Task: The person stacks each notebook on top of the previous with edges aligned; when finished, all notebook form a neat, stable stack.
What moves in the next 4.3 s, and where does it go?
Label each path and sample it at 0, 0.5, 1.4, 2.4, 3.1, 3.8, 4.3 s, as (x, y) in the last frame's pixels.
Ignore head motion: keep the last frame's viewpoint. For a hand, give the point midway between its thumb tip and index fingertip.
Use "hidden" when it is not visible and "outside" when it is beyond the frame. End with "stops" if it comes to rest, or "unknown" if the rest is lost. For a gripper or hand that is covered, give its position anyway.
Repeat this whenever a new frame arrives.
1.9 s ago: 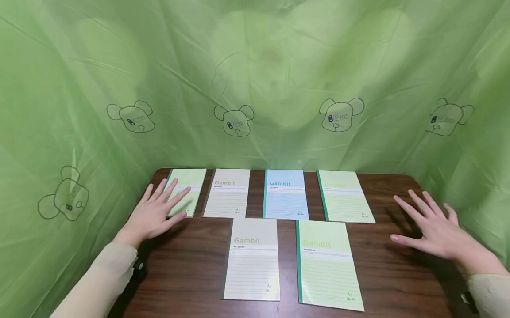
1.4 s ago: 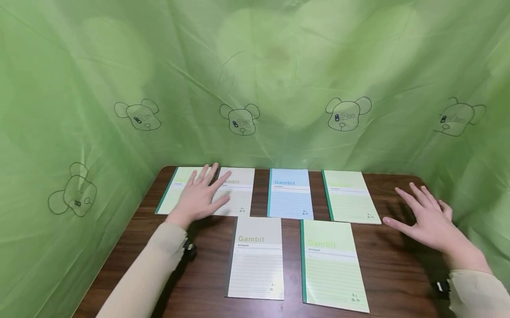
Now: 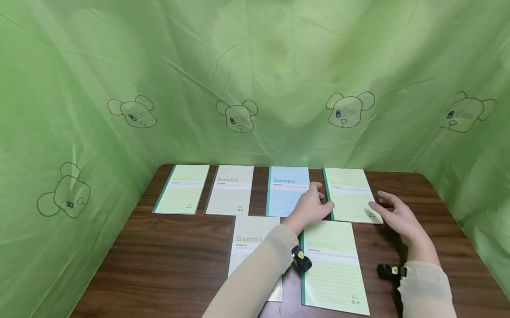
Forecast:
green Gambit notebook: (351, 194) (351, 194) (354, 192) (352, 191) (311, 183) (294, 183) (290, 188)
left hand: (326, 193) (337, 200) (340, 198) (331, 198) (290, 192) (272, 192) (270, 198)
right hand: (377, 198) (375, 201) (379, 203) (376, 206) (333, 196) (313, 195) (309, 199)

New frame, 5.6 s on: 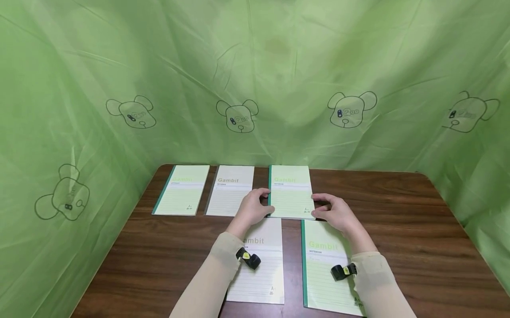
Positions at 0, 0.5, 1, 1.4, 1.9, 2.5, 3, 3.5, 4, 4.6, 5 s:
green Gambit notebook: (330, 264) (330, 264) (330, 264) (330, 264) (330, 264) (330, 264) (334, 266) (336, 265) (336, 256) (322, 219) (312, 201)
left hand: (271, 200) (270, 199) (271, 199) (268, 195) (278, 212) (295, 244) (307, 251) (310, 251) (313, 240) (296, 204) (286, 197)
right hand: (312, 206) (312, 206) (313, 205) (315, 202) (334, 218) (353, 249) (351, 252) (351, 251) (352, 240) (343, 217) (331, 197)

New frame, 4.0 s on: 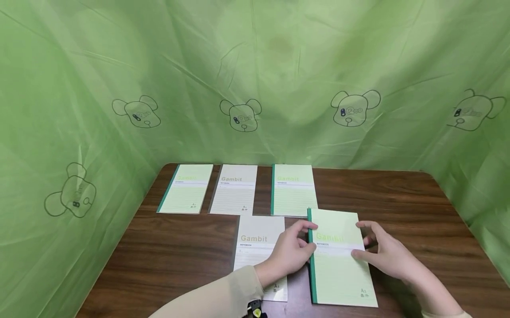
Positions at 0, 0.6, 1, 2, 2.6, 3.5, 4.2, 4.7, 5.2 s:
green Gambit notebook: (339, 254) (325, 217) (315, 199) (297, 183) (294, 179) (295, 186) stops
left hand: (316, 238) (299, 202) (289, 195) (273, 181) (272, 184) (273, 193) stops
right hand: (355, 239) (346, 215) (334, 196) (315, 187) (314, 185) (314, 191) (315, 195) stops

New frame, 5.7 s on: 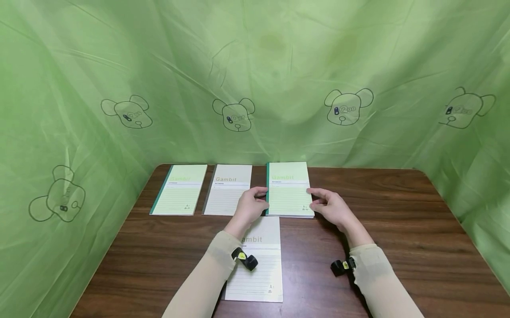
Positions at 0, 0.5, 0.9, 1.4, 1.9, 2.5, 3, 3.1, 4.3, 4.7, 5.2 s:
gray Gambit notebook: (257, 257) (257, 257) (257, 257) (257, 257) (257, 257) (256, 257) (258, 256) (259, 255) (272, 209) (279, 186) (287, 177)
left hand: (266, 198) (267, 198) (265, 191) (249, 202) (230, 228) (232, 241) (235, 240) (237, 239) (246, 205) (254, 183) (263, 175)
right hand: (308, 199) (309, 200) (308, 194) (293, 213) (285, 237) (277, 245) (278, 245) (280, 242) (292, 212) (299, 190) (307, 179)

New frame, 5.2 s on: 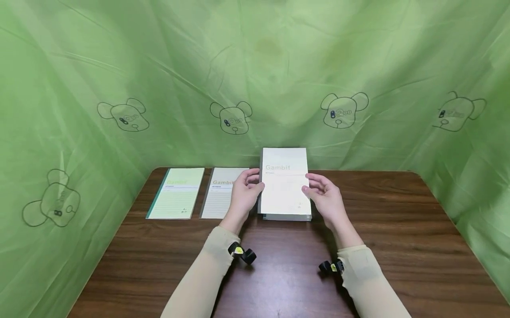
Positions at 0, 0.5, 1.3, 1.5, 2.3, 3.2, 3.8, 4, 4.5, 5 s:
gray Gambit notebook: (284, 180) (287, 183) (288, 187) stops
left hand: (260, 178) (264, 182) (266, 187) (266, 189) (265, 190) (265, 192) (265, 192) (265, 192) (251, 184) (223, 181)
right hand: (304, 182) (306, 184) (306, 190) (307, 191) (307, 194) (306, 194) (307, 195) (306, 196) (293, 190) (264, 195)

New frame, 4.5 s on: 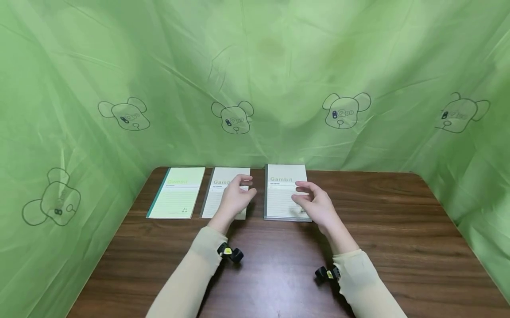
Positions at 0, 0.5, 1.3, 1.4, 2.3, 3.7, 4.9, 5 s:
gray Gambit notebook: (222, 189) (222, 189) (222, 189) (222, 189) (226, 192) (231, 183) (251, 187) (255, 187)
left hand: (252, 184) (224, 181) (200, 185) (201, 186) (208, 196) (213, 189) (232, 192) (235, 192)
right hand: (294, 191) (265, 195) (241, 197) (240, 198) (236, 205) (250, 193) (268, 194) (271, 194)

